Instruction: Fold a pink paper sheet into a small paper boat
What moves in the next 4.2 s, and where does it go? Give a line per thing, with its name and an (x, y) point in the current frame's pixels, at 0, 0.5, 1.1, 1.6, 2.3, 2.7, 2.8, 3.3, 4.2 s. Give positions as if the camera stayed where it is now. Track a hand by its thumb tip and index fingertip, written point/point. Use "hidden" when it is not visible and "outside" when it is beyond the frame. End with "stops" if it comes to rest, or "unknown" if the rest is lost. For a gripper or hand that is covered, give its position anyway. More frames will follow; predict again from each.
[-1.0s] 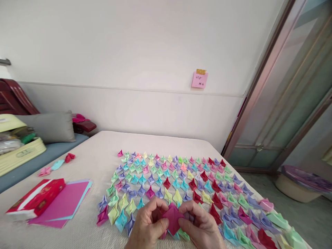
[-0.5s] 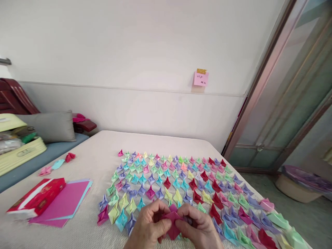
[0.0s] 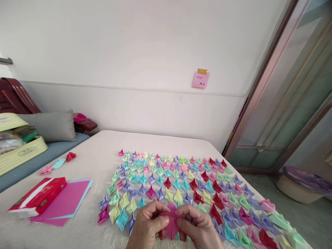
pink folded paper: (172, 221) (174, 217) (174, 212) (172, 214) (175, 216) stops
left hand: (170, 217)/(170, 216) (168, 219)/(169, 223) (167, 222)/(170, 216) (168, 216)/(170, 213) (171, 219)/(171, 225) (171, 216)/(173, 225) (171, 215)/(172, 224) (166, 211)/(173, 217) (174, 216)/(170, 205)
right hand: (175, 217)/(176, 220) (179, 219)/(180, 224) (181, 220)/(177, 222) (177, 215)/(178, 211) (182, 223)/(181, 225) (182, 219)/(180, 221) (183, 218)/(180, 220) (179, 216)/(180, 217) (175, 218)/(175, 216)

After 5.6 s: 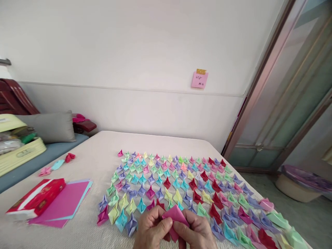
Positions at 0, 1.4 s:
pink folded paper: (175, 219) (167, 207)
left hand: (172, 215)/(171, 227) (163, 206)/(158, 194)
right hand: (171, 219)/(174, 232) (178, 215)/(174, 203)

